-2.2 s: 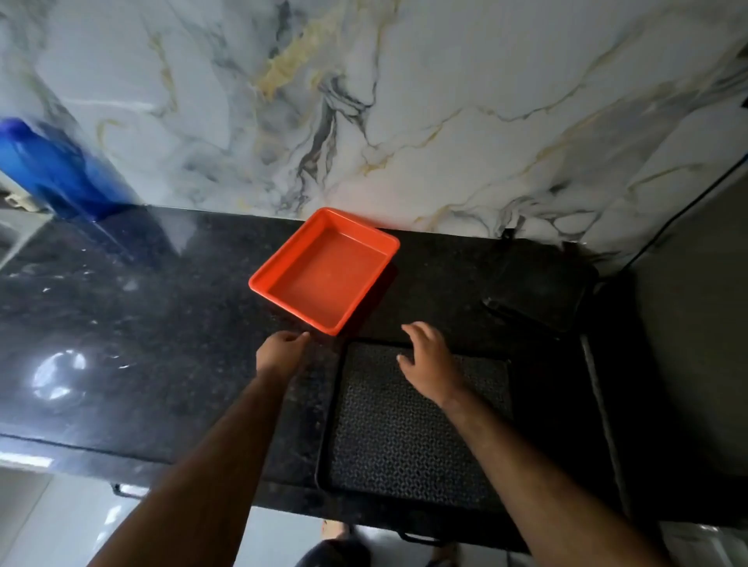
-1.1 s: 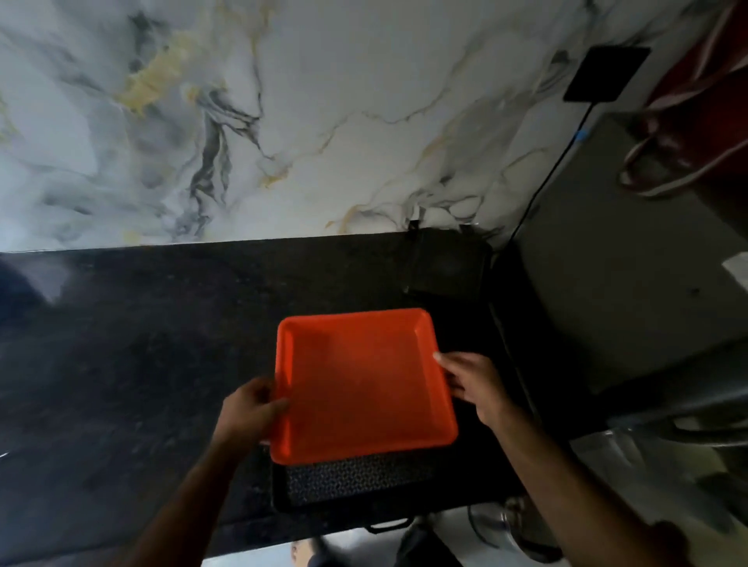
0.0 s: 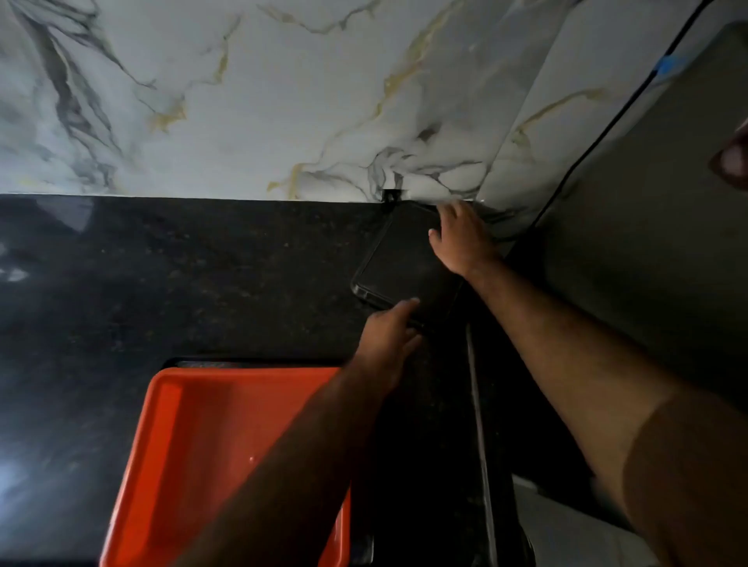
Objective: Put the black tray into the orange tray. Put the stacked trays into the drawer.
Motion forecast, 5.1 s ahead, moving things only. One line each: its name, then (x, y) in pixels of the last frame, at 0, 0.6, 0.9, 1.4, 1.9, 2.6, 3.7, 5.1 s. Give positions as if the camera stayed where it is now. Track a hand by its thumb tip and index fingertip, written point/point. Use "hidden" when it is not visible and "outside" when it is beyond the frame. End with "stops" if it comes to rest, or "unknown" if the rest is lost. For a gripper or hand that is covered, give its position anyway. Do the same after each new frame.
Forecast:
small black tray: (409, 263) (416, 266) (410, 246) (239, 477) (223, 490) (241, 475) (240, 487) (240, 487)
left hand: (423, 302)/(425, 306) (393, 304)/(389, 302) (321, 306)/(316, 289) (84, 526)/(112, 494) (112, 522)/(130, 494) (159, 512)/(170, 492) outside outside
right hand: (431, 231)/(446, 211) (459, 207)/(479, 231) (542, 200)/(488, 211) (333, 495)/(329, 478) (284, 524)/(294, 565) (244, 558)/(290, 531) outside outside

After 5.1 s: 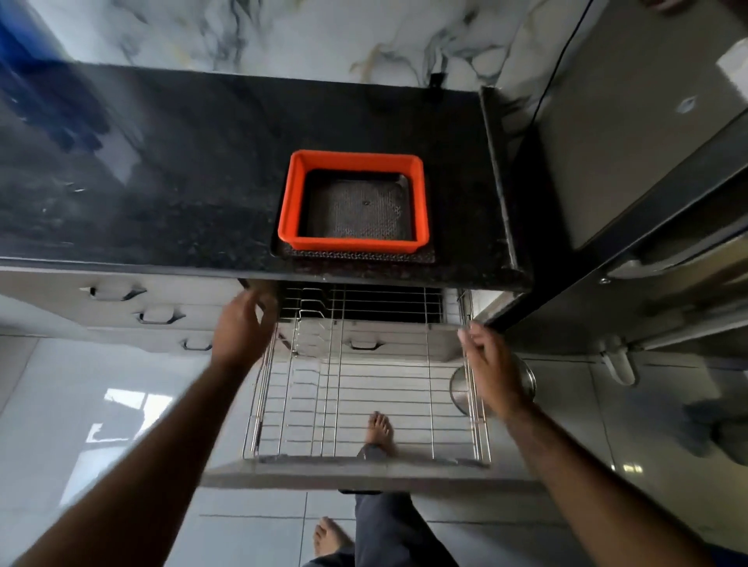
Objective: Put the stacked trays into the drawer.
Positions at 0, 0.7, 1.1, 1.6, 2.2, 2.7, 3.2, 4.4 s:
large black textured tray: (354, 255) (355, 257) (366, 374) (374, 439) (393, 417) (396, 408) (392, 431) hidden
orange plastic tray: (355, 202) (356, 196) (369, 296) (377, 369) (395, 357) (397, 354) (395, 375) hidden
small black tray: (356, 207) (358, 205) (370, 300) (378, 372) (395, 357) (397, 356) (395, 379) hidden
wire basket drawer: (368, 397) (368, 397) (368, 397) (368, 397) (368, 397) (368, 397) (364, 425) (368, 294)
left hand: (272, 309)/(270, 303) (277, 217)/(275, 215) (269, 319)/(268, 316) (294, 391)/(296, 387) (324, 378)/(323, 386) (320, 383)/(315, 379) (219, 457)/(220, 474) (276, 253)/(294, 282)
right hand: (459, 334)/(466, 328) (440, 231)/(440, 223) (469, 333)/(472, 318) (460, 397)/(462, 389) (456, 341)/(456, 375) (444, 347)/(457, 365) (551, 451)/(536, 468) (472, 259)/(451, 281)

